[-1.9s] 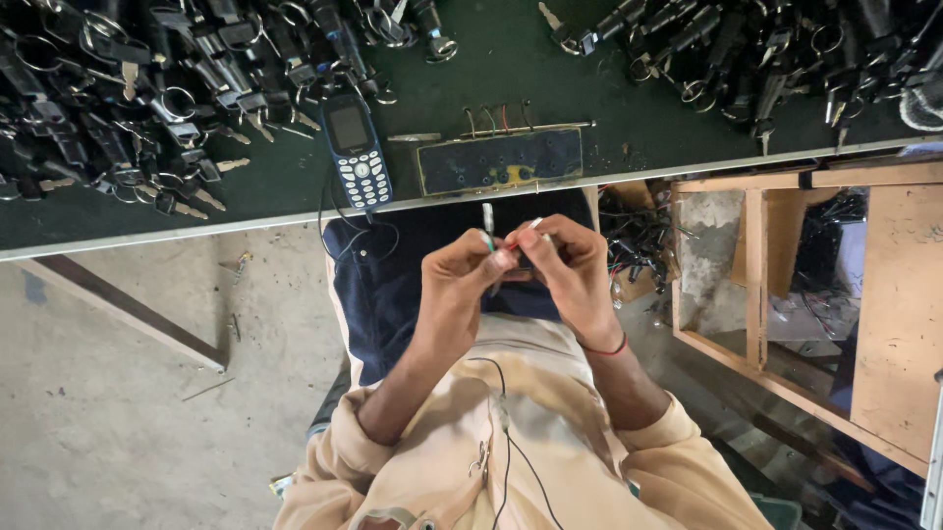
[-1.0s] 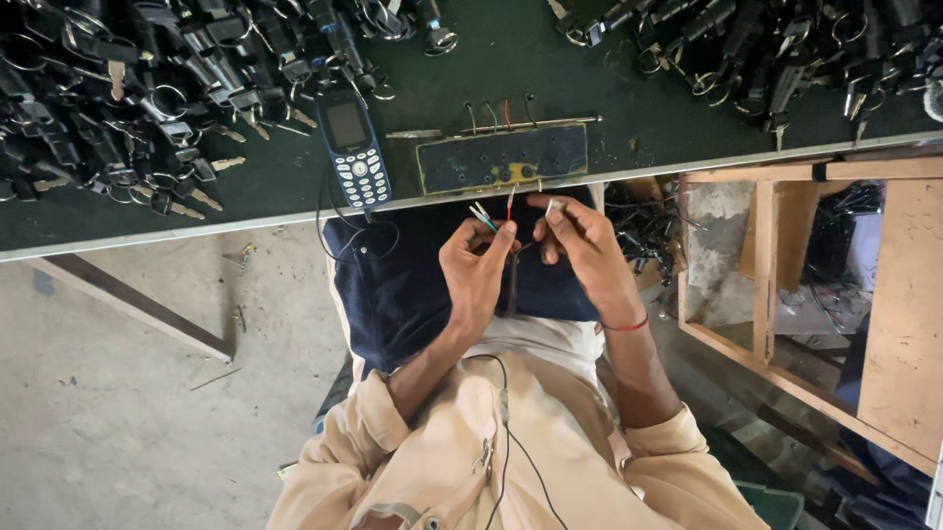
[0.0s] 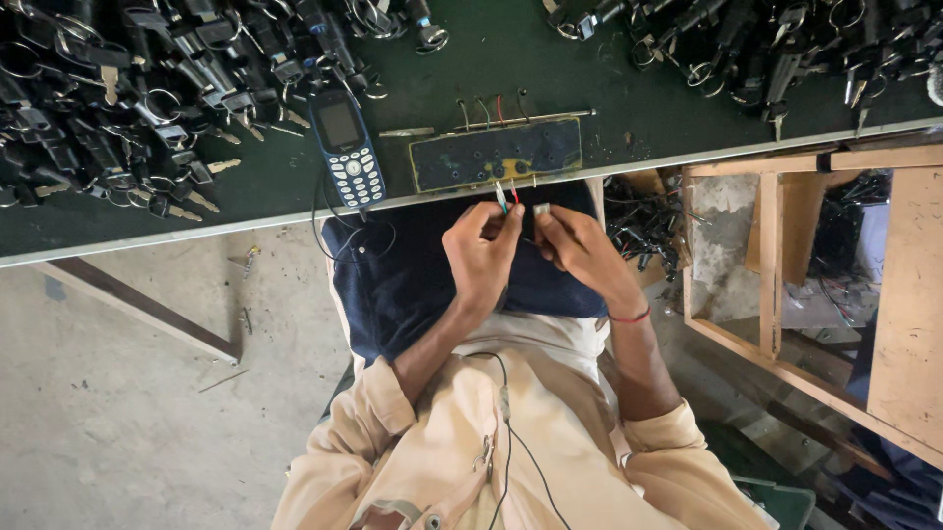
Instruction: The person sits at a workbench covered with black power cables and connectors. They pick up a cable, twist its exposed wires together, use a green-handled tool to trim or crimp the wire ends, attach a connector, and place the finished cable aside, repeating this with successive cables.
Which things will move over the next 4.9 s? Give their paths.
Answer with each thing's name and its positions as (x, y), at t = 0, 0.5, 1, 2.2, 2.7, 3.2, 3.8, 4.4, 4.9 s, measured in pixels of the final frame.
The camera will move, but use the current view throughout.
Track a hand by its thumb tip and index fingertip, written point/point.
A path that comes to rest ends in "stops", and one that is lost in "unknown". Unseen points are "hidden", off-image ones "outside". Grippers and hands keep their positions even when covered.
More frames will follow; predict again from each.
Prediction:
black ignition switch cable with keys and white connector: (513, 236) (513, 234) (513, 231) (508, 257) (510, 258) (503, 259) (480, 277) (485, 260) (480, 256)
left hand: (518, 208)/(509, 216) (517, 209)/(513, 212) (504, 199)/(508, 198) (498, 202)/(494, 209) (487, 211)/(477, 227) (488, 199)/(494, 220) (484, 192)/(497, 214) (581, 309)/(580, 272) (586, 301)/(579, 272)
right hand: (543, 215)/(542, 242) (535, 198)/(535, 231) (514, 204)/(513, 209) (517, 196)/(510, 207) (514, 197)/(507, 206) (487, 263)/(483, 249) (537, 295)/(524, 272) (602, 310)/(593, 296) (623, 299)/(624, 284)

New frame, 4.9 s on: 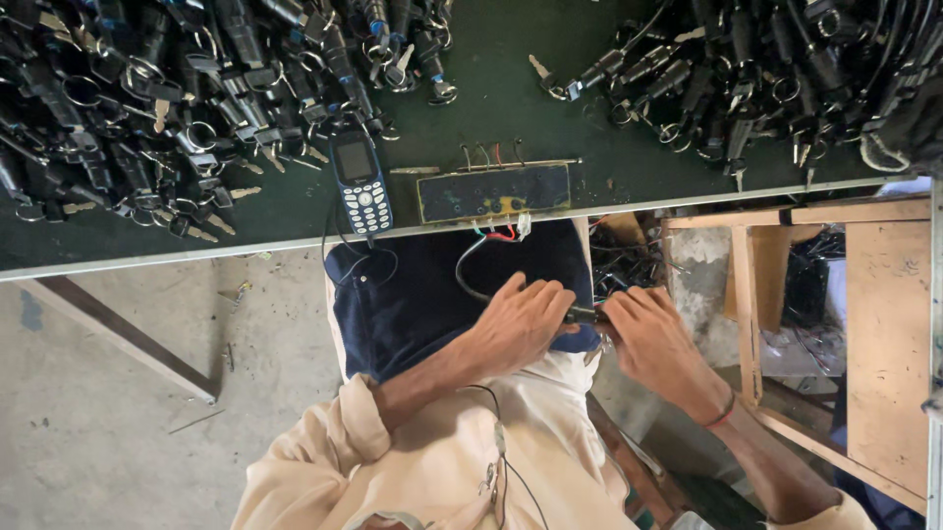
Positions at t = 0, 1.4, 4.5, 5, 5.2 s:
black ignition switch cable with keys and white connector: hidden hidden (739, 79) (495, 175) (507, 221)
left hand: (575, 332)/(568, 305) (547, 306)/(551, 287) (523, 269)/(522, 207) (485, 199)/(507, 177) (494, 250)/(517, 231)
right hand: (609, 332)/(610, 318) (591, 272)/(589, 228) (688, 125)/(744, 83) (664, 129)/(721, 82) unknown

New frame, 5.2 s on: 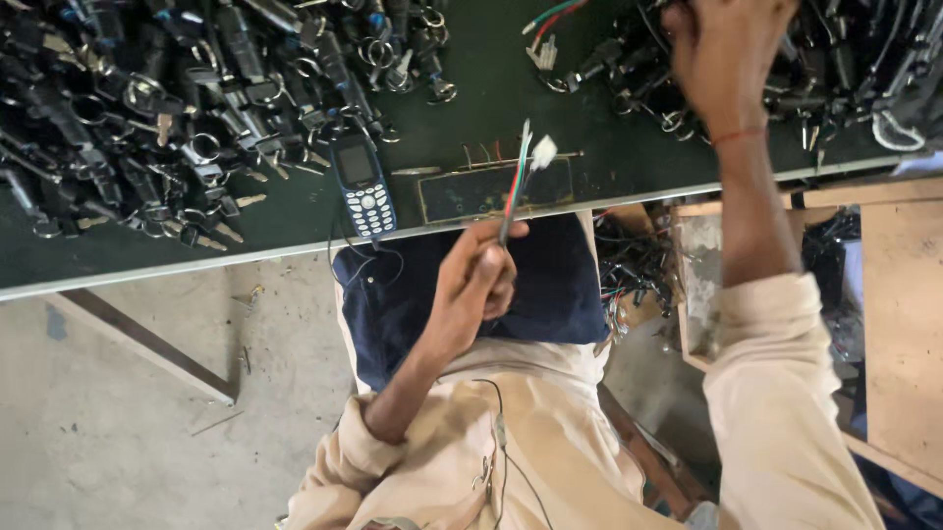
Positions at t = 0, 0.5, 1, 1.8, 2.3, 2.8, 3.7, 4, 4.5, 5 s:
black ignition switch cable with keys and white connector: (510, 218) (516, 269) (500, 287) (502, 295) (509, 283) (502, 292) (509, 268) (508, 267) (509, 269) (511, 255)
black ignition switch cable with keys and white connector: (669, 55) (714, 96) stops
left hand: (498, 248)/(520, 228) (516, 280)/(535, 287) (489, 286)/(507, 315) (490, 286)/(512, 302) (517, 296)/(510, 280) (502, 275)/(501, 274) (508, 247)/(504, 249) (502, 243)/(500, 250) (504, 246)/(502, 252) (508, 239)/(507, 236)

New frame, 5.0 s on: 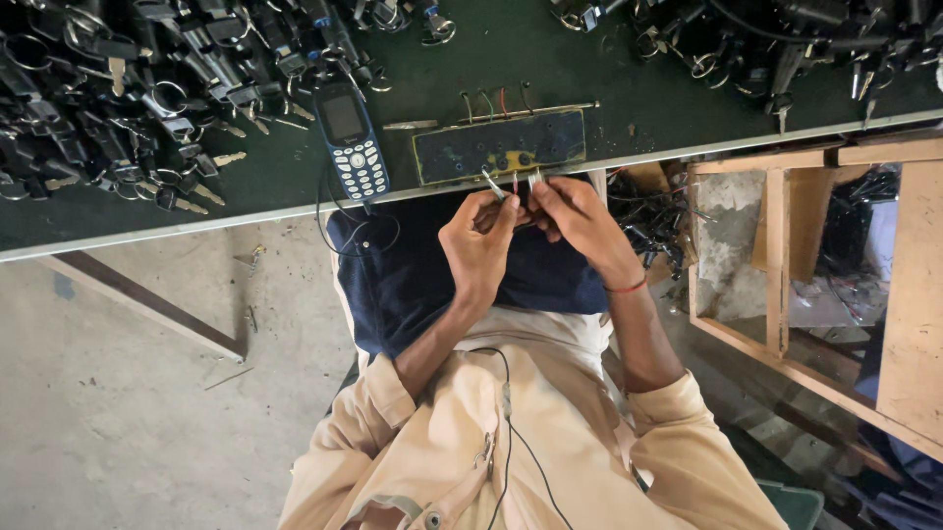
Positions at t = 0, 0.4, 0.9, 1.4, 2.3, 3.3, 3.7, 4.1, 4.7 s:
black ignition switch cable with keys and white connector: (516, 218) (511, 219) (518, 244) (515, 244) (512, 248) (542, 250) (526, 276) (494, 261) (467, 240)
left hand: (513, 201)/(512, 198) (500, 187)/(500, 187) (500, 208)/(494, 219) (502, 203)/(495, 210) (489, 204)/(479, 222) (502, 193)/(511, 194) (478, 193)/(483, 188) (573, 295)/(596, 256) (567, 272)/(560, 236)
right hand: (540, 183)/(531, 206) (519, 192)/(511, 197) (522, 188)/(518, 192) (521, 187)/(516, 192) (520, 189)/(514, 191) (614, 271)/(620, 254) (610, 304)/(607, 282) (599, 289)/(591, 284) (884, 216)/(867, 197)

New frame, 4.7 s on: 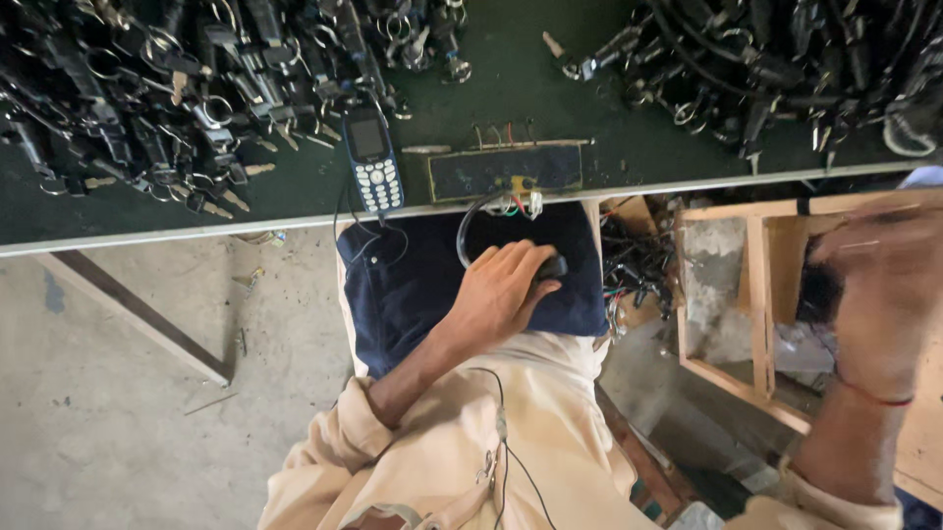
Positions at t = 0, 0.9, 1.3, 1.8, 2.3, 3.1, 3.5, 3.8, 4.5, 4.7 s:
black ignition switch cable with keys and white connector: (471, 256) (494, 267) (497, 262) (600, 349) (275, 21) hidden hidden hidden hidden hidden
black ignition switch cable with keys and white connector: (732, 90) (732, 90) (732, 90) (732, 90) (732, 90) (712, 80) (717, 102) (687, 85) (513, 250) (531, 273)
left hand: (563, 290)/(558, 256) (558, 297)/(557, 266) (551, 287)/(562, 245) (604, 372)/(623, 353) (375, 75)/outside (528, 305)/(542, 289) (531, 304)/(550, 293) (532, 305)/(547, 296) (530, 238)/(562, 242) (548, 279)/(567, 308)
right hand: (843, 241)/(827, 225) (636, 261)/(652, 212) (583, 248)/(563, 225) (662, 308)/(617, 243) (836, 244)/(802, 223) (678, 68)/(712, 35) (792, 2)/(792, 2) (675, 98)/(687, 96) (585, 236)/(554, 238) (556, 257)/(534, 260)

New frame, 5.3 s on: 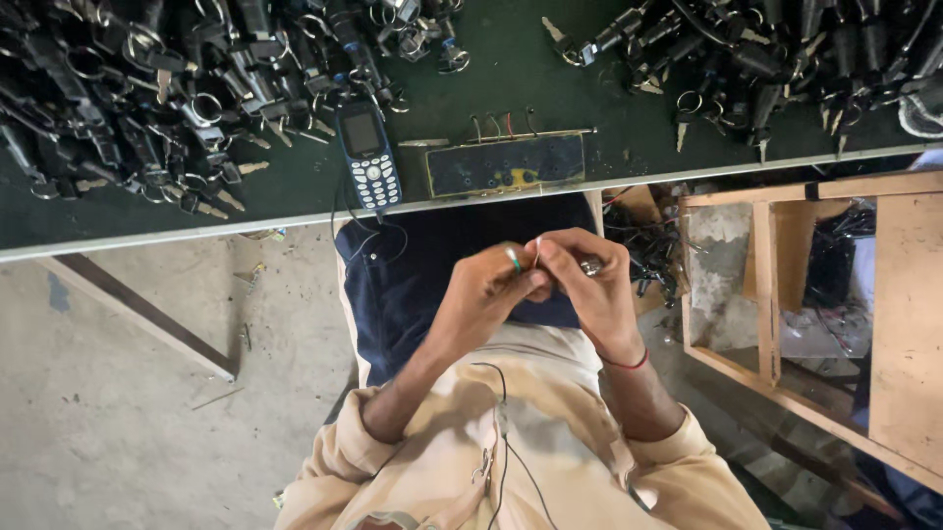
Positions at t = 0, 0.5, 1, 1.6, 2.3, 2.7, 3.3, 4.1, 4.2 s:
left hand: (541, 277)/(543, 276) (519, 267)/(528, 280) (527, 280)/(533, 293) (528, 274)/(538, 265) (534, 282)/(536, 280) (534, 278)/(539, 280) (529, 277)/(530, 289) (528, 274)/(536, 282) (528, 272)/(538, 275)
right hand: (550, 246)/(535, 248) (525, 258)/(512, 251) (531, 260)/(522, 266) (549, 248)/(530, 241) (556, 253)/(541, 259) (548, 259)/(537, 244) (533, 265)/(523, 260) stops

